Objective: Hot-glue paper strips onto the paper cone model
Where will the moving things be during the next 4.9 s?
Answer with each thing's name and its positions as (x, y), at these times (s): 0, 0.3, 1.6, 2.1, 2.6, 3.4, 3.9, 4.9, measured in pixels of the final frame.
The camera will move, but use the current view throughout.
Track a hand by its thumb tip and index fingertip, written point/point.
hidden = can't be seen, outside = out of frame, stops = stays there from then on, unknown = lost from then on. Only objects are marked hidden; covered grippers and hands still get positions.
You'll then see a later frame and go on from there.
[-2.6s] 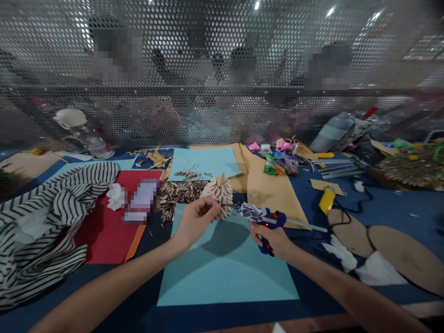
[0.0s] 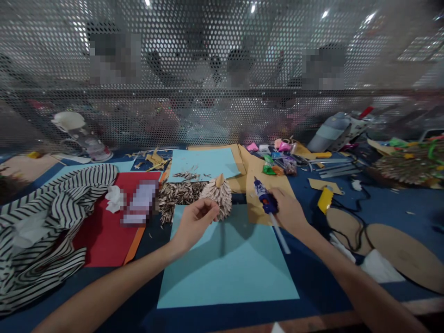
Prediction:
small paper strip: (220, 205) (219, 205) (212, 188) hidden hidden hidden hidden hidden
left hand: (220, 207)/(218, 213) (219, 206)/(216, 212) (210, 192)/(211, 193) (214, 194)/(219, 189) (218, 199)/(224, 193) stops
right hand: (267, 205)/(265, 196) (273, 211)/(266, 200) (219, 213)/(227, 183) (219, 218)/(227, 186) stops

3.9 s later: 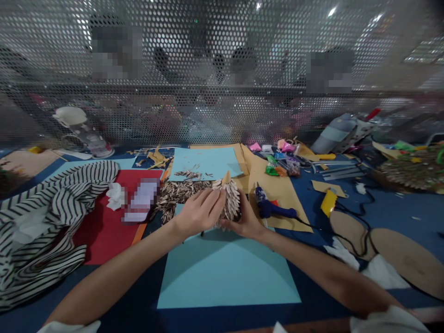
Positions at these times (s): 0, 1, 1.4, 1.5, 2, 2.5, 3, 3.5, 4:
left hand: (223, 201)/(228, 195) (221, 199)/(229, 195) (222, 200)/(230, 195) (222, 200)/(230, 196) (224, 196)/(225, 186) (223, 194)/(226, 188) stops

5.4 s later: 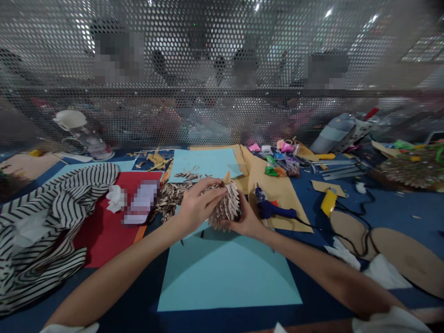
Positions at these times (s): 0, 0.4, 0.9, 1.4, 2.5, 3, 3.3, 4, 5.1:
left hand: (220, 195)/(227, 192) (222, 195)/(227, 190) (220, 196)/(227, 192) (221, 196)/(228, 192) (224, 196)/(226, 182) (224, 196)/(227, 187) (223, 196)/(227, 191) (222, 196)/(227, 192) (230, 207)/(223, 177)

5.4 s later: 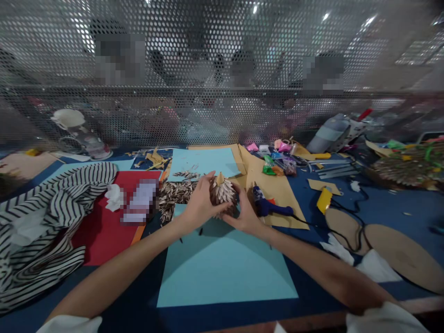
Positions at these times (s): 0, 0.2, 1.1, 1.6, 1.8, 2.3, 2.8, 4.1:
blue hot glue gun: (265, 205) (265, 205) (263, 203) (266, 191) (270, 197) (266, 198) stops
left hand: (229, 203)/(216, 172) (231, 206)/(216, 173) (231, 212)/(212, 176) (218, 217)/(203, 186) (199, 198)/(199, 184) (190, 191)/(187, 182) (185, 184)/(186, 184) (179, 195)/(185, 190)
right hand: (223, 213)/(231, 184) (225, 211)/(231, 184) (272, 212)/(263, 197) (263, 203)/(264, 195) (259, 202)/(258, 201) (258, 205)/(256, 205) stops

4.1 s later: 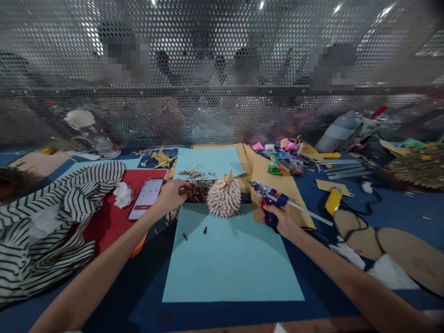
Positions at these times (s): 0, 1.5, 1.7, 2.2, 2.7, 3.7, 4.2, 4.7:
blue hot glue gun: (271, 198) (276, 215) (273, 219) (267, 221) (267, 222) (265, 223) (268, 223) (271, 223)
small paper strip: hidden (212, 196) (217, 200) (221, 206) (224, 210) stops
left hand: (184, 193)/(190, 189) (211, 200)/(211, 200) (215, 205)/(217, 203) (220, 207)/(218, 207) (222, 209)/(220, 215) (222, 211)/(222, 217) stops
right hand: (263, 206)/(261, 205) (262, 217)/(262, 225) (258, 221)/(258, 229) (253, 225)/(255, 236) (252, 227)/(261, 243) (249, 227)/(264, 246) unknown

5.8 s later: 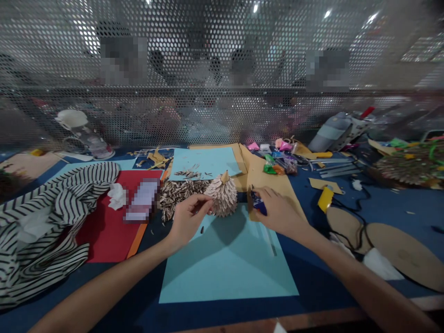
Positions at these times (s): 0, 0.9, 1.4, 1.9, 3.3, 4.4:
small paper strip: (214, 200) (210, 191) hidden hidden hidden hidden
left hand: (212, 204)/(212, 202) (206, 195)/(209, 196) (217, 188)/(218, 187) (218, 195)/(220, 193) (218, 195)/(221, 191) (220, 195)/(225, 192)
right hand: (255, 209)/(251, 193) (221, 216)/(233, 183) (221, 221)/(231, 185) (222, 222)/(232, 186) (222, 226)/(232, 188) (222, 227)/(231, 188)

